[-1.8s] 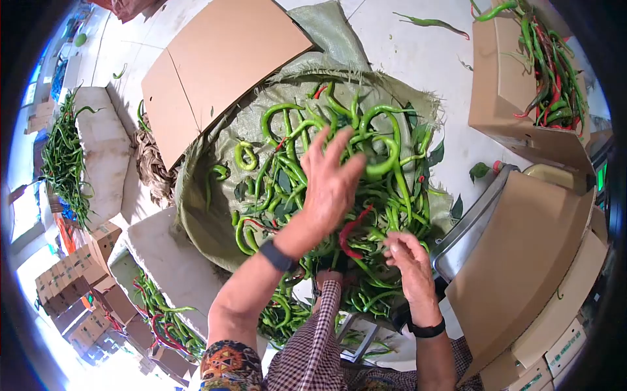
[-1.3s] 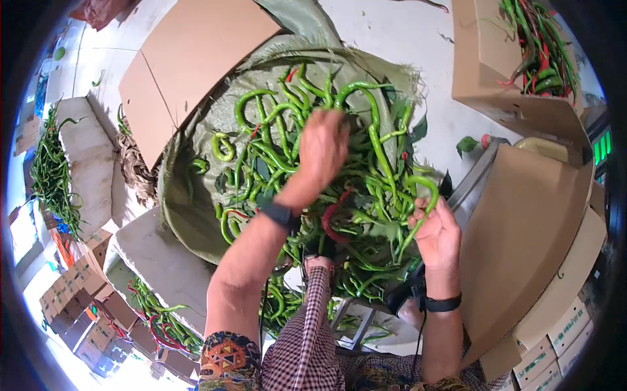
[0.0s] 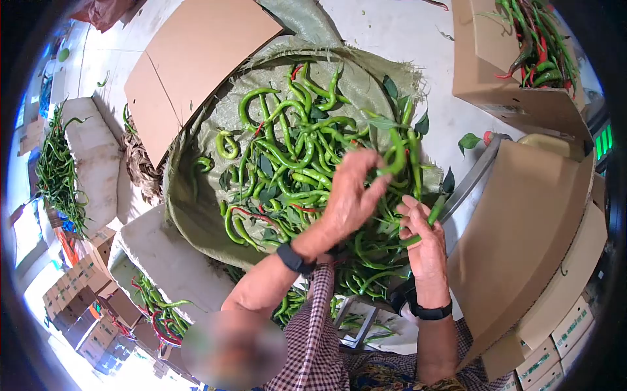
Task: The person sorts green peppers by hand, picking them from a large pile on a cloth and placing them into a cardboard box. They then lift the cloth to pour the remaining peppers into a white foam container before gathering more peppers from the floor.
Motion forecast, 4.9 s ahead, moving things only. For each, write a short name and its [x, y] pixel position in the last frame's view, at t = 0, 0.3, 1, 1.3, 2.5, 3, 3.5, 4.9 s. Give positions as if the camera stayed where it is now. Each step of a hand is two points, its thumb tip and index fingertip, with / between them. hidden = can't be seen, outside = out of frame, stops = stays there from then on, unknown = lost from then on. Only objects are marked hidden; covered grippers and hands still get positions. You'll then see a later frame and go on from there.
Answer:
bunch of green peppers: [429, 220] [435, 201] [442, 211] [436, 220] [388, 229] [422, 224] [415, 229] [417, 233]
long hooked green pepper: hidden hidden [381, 157] [329, 126] [373, 265] [418, 264] [411, 266] [411, 271]
left hand: [388, 181]/[382, 168] [367, 156]/[366, 136] [328, 156]/[328, 156] [319, 165]/[326, 159] [377, 232]/[383, 230] [310, 169]/[309, 157] [286, 200]/[276, 183] [256, 176]/[254, 157]
right hand: [414, 209]/[406, 201] [439, 193]/[427, 193] [446, 213]/[438, 199] [443, 221]/[438, 216] [374, 247]/[388, 227] [421, 235]/[425, 224] [413, 240]/[419, 228] [410, 247]/[418, 232]

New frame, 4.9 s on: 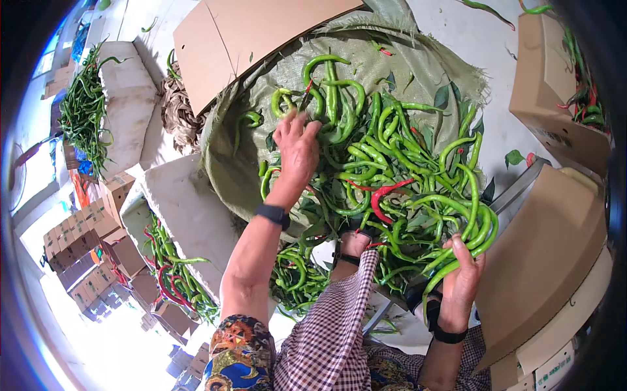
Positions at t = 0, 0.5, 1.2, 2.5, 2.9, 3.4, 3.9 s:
bunch of green peppers: [465, 230] [446, 217] [458, 221] [452, 224] [459, 223] [496, 291] outside
long hooked green pepper: [453, 266] [433, 259] [444, 258] [439, 260] [445, 261] [475, 338] outside
curved green pepper: [357, 88] [357, 88] [357, 88] [351, 81] [315, 98] [320, 255] outside
left hand: [312, 141]/[315, 120] [414, 244]/[435, 219] [307, 102]/[300, 95] [345, 113]/[343, 99] [306, 121]/[313, 116] [286, 346]/[317, 308] outside
right hand: [456, 242]/[465, 229] [439, 233]/[454, 209] [454, 234]/[459, 218] [453, 232]/[457, 217] [460, 234]/[464, 219] [480, 322]/[494, 284] outside

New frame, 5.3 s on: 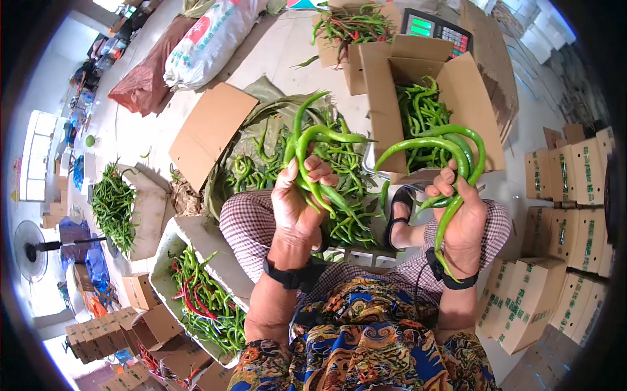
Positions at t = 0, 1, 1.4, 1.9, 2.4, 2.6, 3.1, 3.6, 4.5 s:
bunch of green peppers: [453, 156] [505, 161] [507, 156] [498, 149] [505, 152] [472, 156] [399, 174] [420, 158] [399, 93]
long hooked green pepper: [465, 186] [509, 193] [506, 188] [494, 176] [337, 123] [357, 131] [357, 131] hidden hidden
curved green pepper: [299, 137] [413, 43] hidden hidden hidden hidden hidden hidden hidden
left hand: [291, 166]/[309, 144] [436, 79]/[426, 67] [405, 129]/[407, 122] [474, 221]/[467, 217] [358, 184]/[359, 168] [378, 208]/[367, 176] [385, 165]/[389, 153] [407, 147]/[408, 133] [386, 62]/[392, 70]
right hand: [464, 182]/[451, 163] [519, 191]/[500, 159] [520, 171]/[501, 141] [499, 165]/[483, 142] [518, 178]/[499, 153] [460, 195]/[468, 167] [442, 230]/[450, 210] [462, 218]/[460, 196] [402, 221]/[393, 217]

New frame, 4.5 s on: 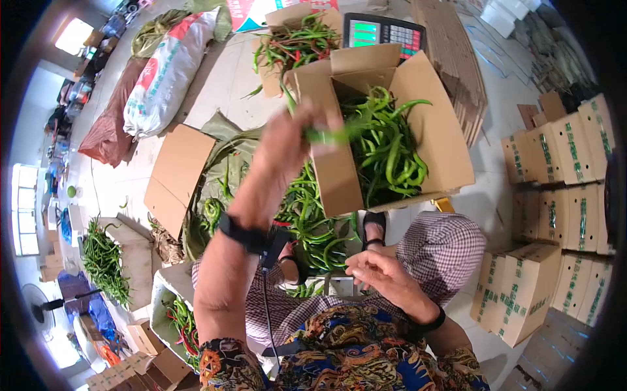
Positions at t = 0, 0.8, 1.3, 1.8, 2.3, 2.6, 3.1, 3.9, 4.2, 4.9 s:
green woven sack cloth: [227, 166] [227, 166] [227, 166] [174, 179] [187, 186] [198, 196] [165, 182] [179, 172] [205, 158] [206, 157]
left hand: [310, 102]/[322, 106] [229, 267]/[232, 260] [217, 247]/[217, 245] [192, 225]/[181, 223] [205, 206]/[210, 207] [224, 194]/[220, 197] [177, 174]/[168, 164] [179, 183]/[174, 172] [250, 210]/[223, 201] [275, 185]/[262, 185]
right hand: [356, 271]/[349, 264] [335, 249]/[345, 247] [332, 246]/[342, 245] [240, 156]/[235, 136] [239, 197]/[240, 195] [258, 229]/[254, 225] [225, 164]/[231, 161] [216, 140]/[222, 133] [239, 121]/[247, 118] [216, 145]/[220, 141]

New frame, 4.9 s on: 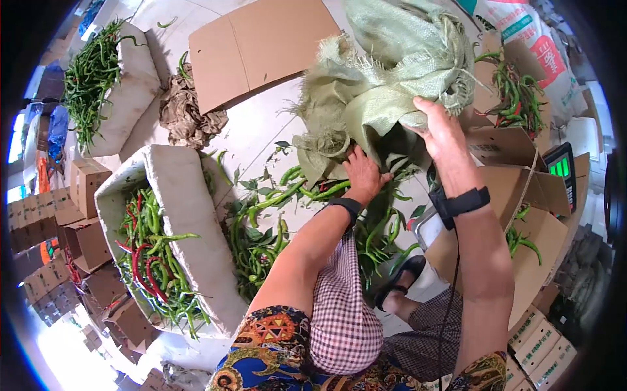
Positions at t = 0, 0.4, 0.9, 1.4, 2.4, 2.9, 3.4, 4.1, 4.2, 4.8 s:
green woven sack cloth: [387, 88] [390, 88] [230, 91] hidden [138, 256] [36, 269] hidden hidden [46, 308] [96, 288]
left hand: [389, 175]/[371, 157] [367, 161]/[361, 144] [191, 188]/[179, 164] [94, 360]/[54, 323] [80, 206]/[85, 198] unknown

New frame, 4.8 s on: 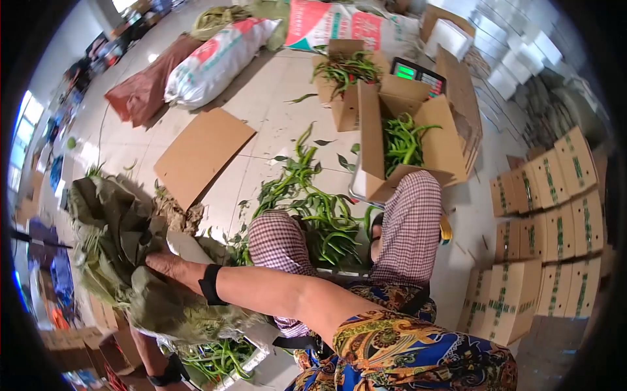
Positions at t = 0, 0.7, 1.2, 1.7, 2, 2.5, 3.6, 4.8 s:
green woven sack cloth: [142, 259] [122, 277] outside stops
heap of green peppers and leaves: [255, 305] [255, 305] [255, 305] [255, 305] [269, 285] [266, 282] [244, 242] [215, 223]
left hand: [140, 313]/[139, 299] [105, 296]/[111, 288] [282, 383]/[277, 381] [304, 341]/[287, 346] [300, 313]/[296, 314] [299, 313]/[285, 315] [251, 278]/[231, 283] [243, 244]/[234, 250]
right hand: [141, 262]/[132, 253] [199, 187]/[193, 179] [345, 258]/[349, 256] [317, 276]/[322, 276] [298, 273]/[302, 272] [334, 257]/[337, 258] [325, 209]/[329, 197] [236, 229]/[241, 220]

